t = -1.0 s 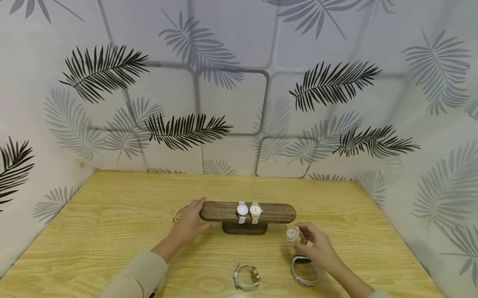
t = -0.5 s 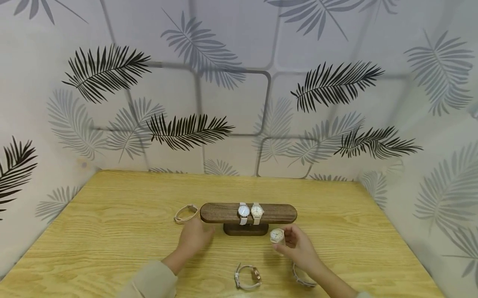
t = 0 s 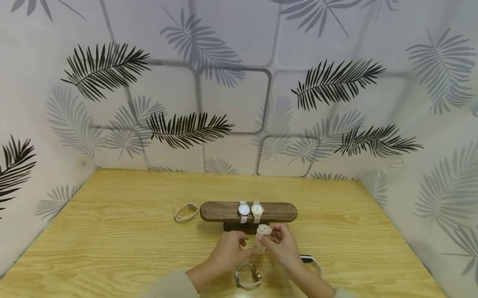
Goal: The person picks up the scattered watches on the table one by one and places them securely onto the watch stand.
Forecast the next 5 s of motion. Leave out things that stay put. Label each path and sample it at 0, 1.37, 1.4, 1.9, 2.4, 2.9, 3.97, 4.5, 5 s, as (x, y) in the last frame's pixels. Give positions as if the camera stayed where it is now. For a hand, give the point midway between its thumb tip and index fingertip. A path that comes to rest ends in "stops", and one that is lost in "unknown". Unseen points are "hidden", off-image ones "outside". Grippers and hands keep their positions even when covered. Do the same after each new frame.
cream wristwatch: (264, 232) (259, 248) (260, 248) (270, 244) (301, 235) (304, 215) (294, 210) stops
left hand: (253, 237) (256, 243) (255, 243) (241, 234) (207, 215) (219, 204) stops
right hand: (262, 225) (255, 239) (255, 239) (263, 238) (292, 226) (296, 209) (287, 207) stops

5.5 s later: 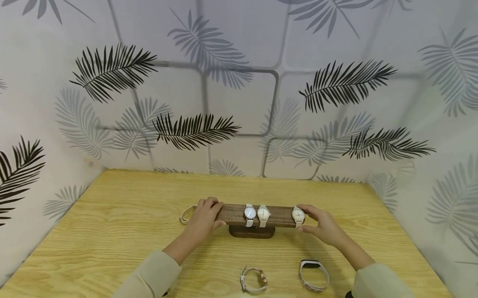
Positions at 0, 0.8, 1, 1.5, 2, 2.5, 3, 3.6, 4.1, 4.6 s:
cream wristwatch: (298, 215) (292, 217) (290, 217) (285, 217) (281, 216) stops
left hand: (227, 208) (227, 207) (227, 207) (227, 208) (228, 207) (228, 208) (228, 207) (234, 209) (263, 265) (263, 271)
right hand: (294, 212) (287, 215) (285, 215) (280, 215) (277, 213) (274, 213) (273, 213) (277, 212) (284, 213) (284, 212)

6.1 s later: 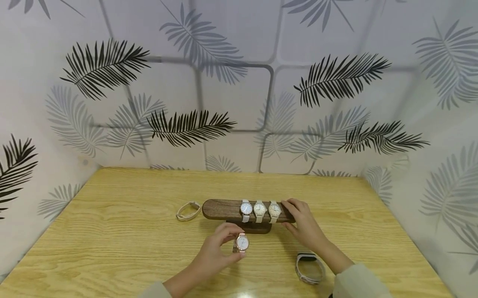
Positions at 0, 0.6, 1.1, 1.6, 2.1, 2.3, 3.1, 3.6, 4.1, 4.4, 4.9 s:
rose-gold watch with white strap: (242, 243) (222, 231) (206, 223) (198, 218) (201, 209) (203, 206) (209, 206) (210, 206) (214, 208) stops
left hand: (246, 236) (227, 226) (214, 218) (207, 213) (208, 205) (209, 203) (215, 202) (217, 201) (220, 204) stops

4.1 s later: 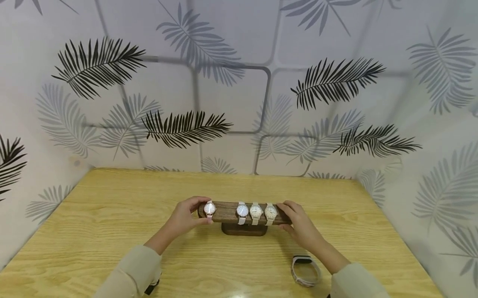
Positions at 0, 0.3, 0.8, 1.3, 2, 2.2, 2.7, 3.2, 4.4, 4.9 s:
rose-gold watch with white strap: (210, 209) (210, 209) (212, 210) (223, 211) (229, 211) stops
cream wristwatch: (184, 212) (184, 212) (184, 212) (184, 212) (184, 212) (184, 212) (184, 212) (188, 210) (191, 203) (193, 204)
left hand: (216, 206) (214, 206) (217, 207) (227, 208) (233, 209) (232, 207) (199, 204) (196, 203) (197, 197) (200, 200)

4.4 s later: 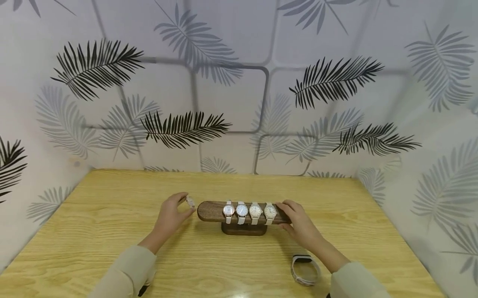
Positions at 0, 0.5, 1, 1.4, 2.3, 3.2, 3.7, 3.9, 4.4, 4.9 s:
cream wristwatch: (190, 203) (192, 204) (211, 216) (242, 231) (252, 254) (256, 243) (286, 233) (294, 230) (302, 216) (295, 214)
left hand: (197, 197) (199, 200) (218, 211) (245, 225) (248, 242) (248, 236) (223, 213) (219, 208) (218, 203) (221, 207)
right hand: (275, 209) (275, 209) (270, 209) (250, 220) (249, 230) (251, 234) (279, 226) (287, 223) (293, 210) (287, 209)

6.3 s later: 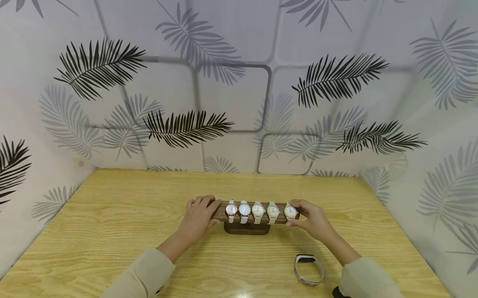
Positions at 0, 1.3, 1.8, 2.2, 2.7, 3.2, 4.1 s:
fitness band with black screen: (309, 270) (309, 270) (309, 270) (306, 266) (288, 255) (261, 253) (243, 243)
right hand: (285, 209) (290, 207) (308, 245) (306, 249) (294, 240) (269, 237) (270, 220)

